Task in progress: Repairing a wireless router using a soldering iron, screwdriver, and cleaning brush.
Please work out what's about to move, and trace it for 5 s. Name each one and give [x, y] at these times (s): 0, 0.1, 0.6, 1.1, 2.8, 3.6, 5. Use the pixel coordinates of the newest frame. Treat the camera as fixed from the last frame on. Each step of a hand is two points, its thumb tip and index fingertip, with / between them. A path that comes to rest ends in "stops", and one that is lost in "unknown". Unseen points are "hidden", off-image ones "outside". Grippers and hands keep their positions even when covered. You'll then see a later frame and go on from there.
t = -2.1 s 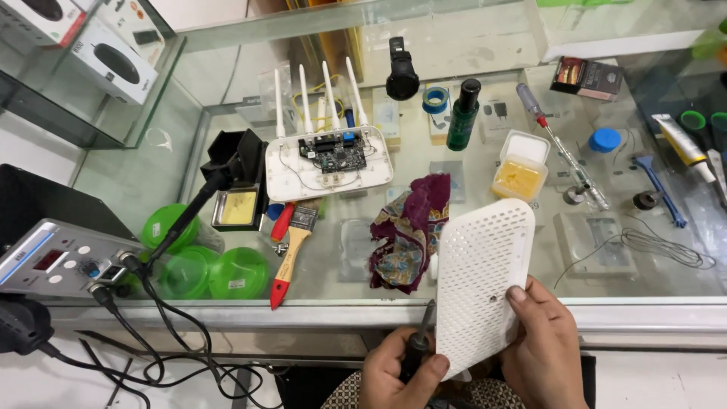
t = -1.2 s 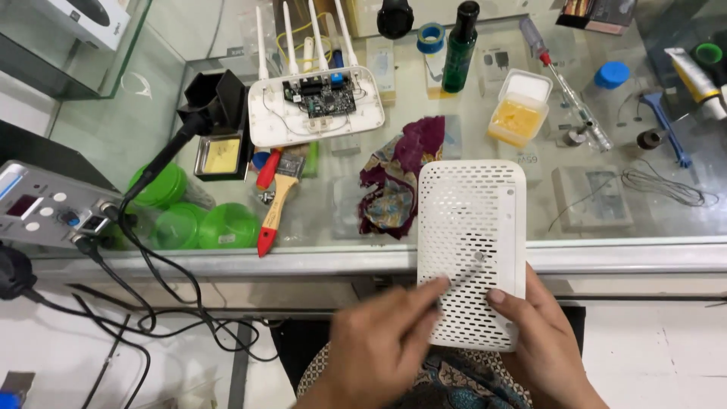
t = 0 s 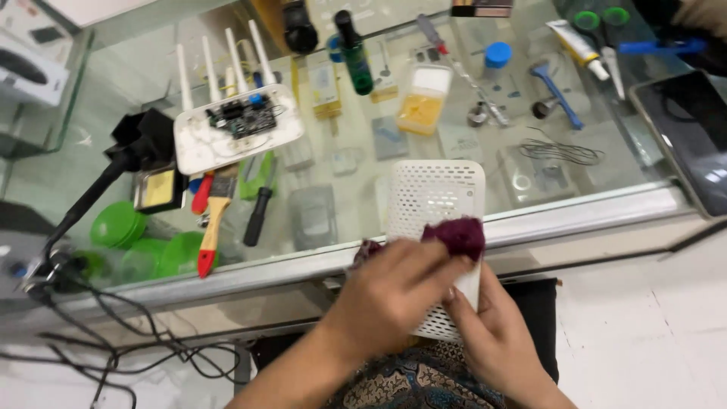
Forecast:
white perforated router cover: [437, 210] [442, 258] [513, 231] [561, 216] [525, 178] [322, 222] [330, 216]
white router base with four antennas: [239, 127] [239, 127] [239, 127] [257, 121] [380, 250] [314, 178] [335, 180]
maroon patterned cloth: [449, 239] [396, 201] [345, 204] [254, 144] stops
left hand: [440, 260]/[449, 247] [411, 268]/[424, 242] [331, 181]/[335, 155] [252, 162]/[232, 85] [364, 312]/[351, 207] [277, 269]/[259, 200] [298, 258]/[282, 198]
right hand: [451, 294]/[448, 249] [452, 300]/[450, 256] [527, 282]/[539, 247] [528, 271]/[531, 236] [584, 172]/[580, 164] [329, 192]/[321, 182] [381, 258]/[365, 197]

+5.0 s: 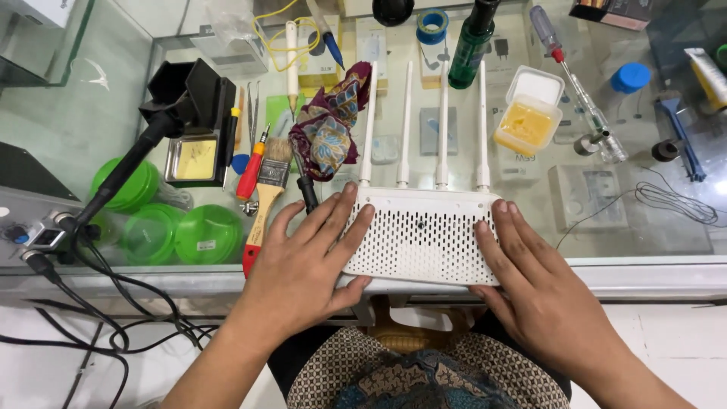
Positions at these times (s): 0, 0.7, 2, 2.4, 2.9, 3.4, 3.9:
white perforated router cover: [423, 236] [422, 248] [478, 242] [477, 201] [455, 185] [451, 166] [438, 172]
white router base with four antennas: [423, 191] [420, 193] [551, 140] [556, 119] [532, 128] [530, 121] [504, 124]
left hand: [371, 275]/[370, 207] [379, 236]/[326, 175] [408, 292]/[436, 229] [434, 256]/[441, 201] [431, 232]/[446, 200] [482, 273]/[481, 269] [478, 277]/[477, 273]
right hand: [471, 291]/[477, 226] [468, 249]/[500, 178] [573, 226]/[534, 159] [580, 223]/[547, 151] [531, 245]/[521, 174] [535, 237]/[515, 191] [546, 222]/[498, 196]

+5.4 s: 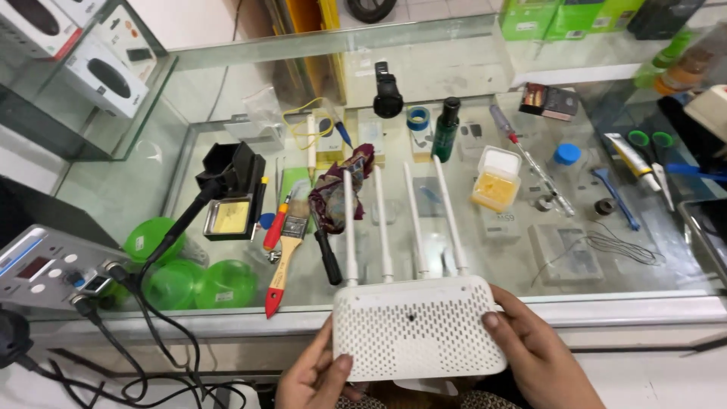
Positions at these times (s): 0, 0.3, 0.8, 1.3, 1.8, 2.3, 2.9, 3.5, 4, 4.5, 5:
white perforated router cover: [417, 329] [428, 319] [414, 286] [364, 298] [394, 274] [394, 274] [394, 274] [394, 274] [394, 274] [418, 274] [419, 273]
white router base with four antennas: [409, 281] [422, 271] [410, 241] [383, 221] [393, 242] [393, 242] [393, 242] [393, 242] [393, 242] [420, 239] [443, 205]
red and orange screwdriver: [276, 227] [276, 227] [278, 223] [271, 231] [210, 297] [214, 307] [229, 322] [316, 291] [320, 292] [425, 184] [422, 186]
left hand: [351, 363]/[328, 316] [363, 343]/[344, 301] [285, 235]/[268, 245] [256, 248]/[255, 248] [205, 317]/[188, 307] [202, 329]/[192, 321] [175, 334]/[210, 318] [285, 299]/[296, 286] [287, 294]/[300, 284] [409, 141]/[425, 162] [428, 175]/[429, 173]
right hand: [488, 317]/[472, 284] [490, 310]/[485, 282] [466, 278]/[476, 243] [346, 273]/[338, 250] [253, 259]/[251, 252] [285, 256]/[280, 256] [359, 212]/[357, 206] [458, 252]/[452, 247] [463, 254]/[448, 242] [458, 266]/[450, 243] [453, 265]/[452, 237]

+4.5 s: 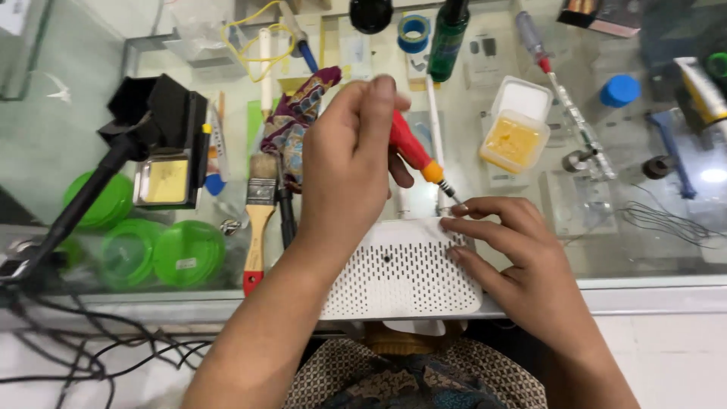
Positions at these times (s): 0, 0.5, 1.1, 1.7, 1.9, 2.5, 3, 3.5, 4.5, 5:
white perforated router cover: [398, 270] [400, 266] [411, 268] [418, 271] [424, 272] [430, 277] [439, 284] [436, 289] [439, 290] [444, 285]
white router base with four antennas: [406, 214] [439, 166] [325, 214] [326, 215] [328, 215] [327, 213] [328, 212] [326, 213] stops
red and orange screwdriver: [411, 148] [410, 145] [414, 169] [426, 181] [432, 185] [441, 202] [456, 214] [448, 225] [469, 224] [461, 217]
left hand: [385, 86]/[412, 115] [415, 140]/[420, 128] [428, 177]/[413, 161] [441, 195]/[425, 173] [448, 205]/[431, 175] [459, 222]/[442, 191] [467, 220]/[466, 194] [477, 251]/[460, 211] [462, 219]/[511, 199] [465, 216]/[506, 174]
right hand: [451, 254]/[444, 223] [445, 251]/[446, 215] [444, 252]/[444, 217] [445, 253]/[445, 218] [444, 253]/[450, 217] [444, 253]/[448, 221] [452, 248]/[459, 206] [440, 236]/[449, 231] [460, 235]/[462, 229] [458, 235]/[449, 224]

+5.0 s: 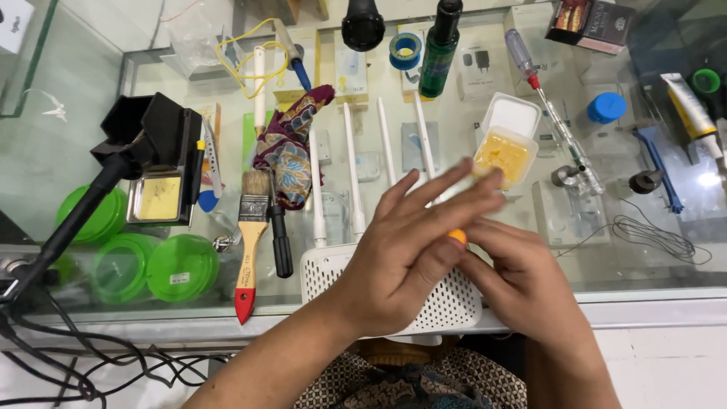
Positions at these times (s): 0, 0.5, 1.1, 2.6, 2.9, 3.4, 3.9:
white perforated router cover: [441, 307] [430, 303] [429, 296] [425, 305] [328, 269] [353, 306] [353, 306]
white router base with four antennas: [320, 240] [320, 239] [328, 233] [326, 232] [341, 238] [372, 232] [372, 232]
red and orange screwdriver: [457, 237] [453, 218] [466, 231] [458, 236] [485, 250] [510, 240] hidden
left hand: [460, 241]/[500, 198] [456, 223]/[478, 210] [454, 230]/[495, 205] [481, 250]/[487, 234] [469, 246]/[518, 223] [441, 265]/[472, 246] [193, 257]/[204, 234]
right hand: [455, 253]/[445, 242] [458, 250]/[445, 220] [463, 249]/[462, 260] [442, 251]/[451, 235] [469, 252]/[507, 284] [489, 246]/[504, 267] [500, 207]/[488, 225]

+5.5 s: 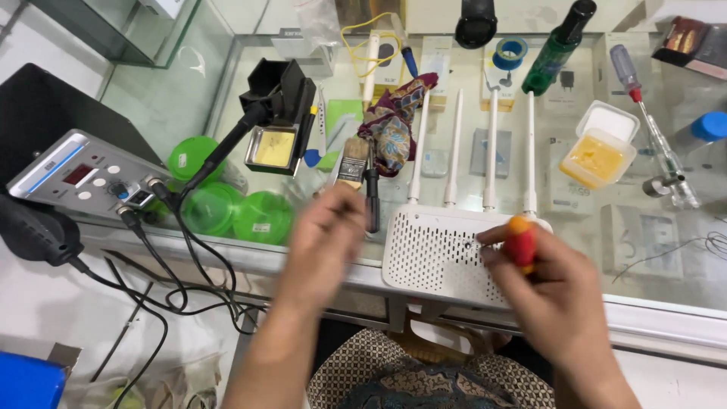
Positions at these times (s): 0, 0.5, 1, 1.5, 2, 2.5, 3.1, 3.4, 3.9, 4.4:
white perforated router cover: [449, 256] [449, 256] [449, 256] [449, 256] [449, 256] [425, 262] [441, 266] [441, 270] [440, 264] [448, 269]
white router base with four antennas: [469, 209] [469, 209] [469, 209] [469, 209] [469, 209] [414, 197] [531, 213] [530, 214] [528, 209] [525, 207]
red and orange screwdriver: [520, 243] [462, 304] [330, 257] [332, 240] [334, 239] [361, 209] [397, 197] [423, 210] [419, 188] [439, 213]
left hand: [363, 221]/[368, 220] [404, 254]/[399, 243] [303, 261]/[322, 244] [324, 239]/[333, 232] [328, 238]/[337, 230] [369, 218]/[366, 210] [415, 206]/[392, 193] [432, 222]/[421, 195] [425, 219]/[445, 182] [452, 216]/[440, 196]
right hand: [490, 255]/[488, 242] [452, 274]/[443, 257] [434, 252]/[428, 239] [412, 222]/[411, 217] [417, 220]/[419, 213] [428, 222]/[420, 211] [427, 226]/[421, 218] [437, 221]/[430, 210] [428, 225]/[428, 217] [439, 232]/[454, 230]

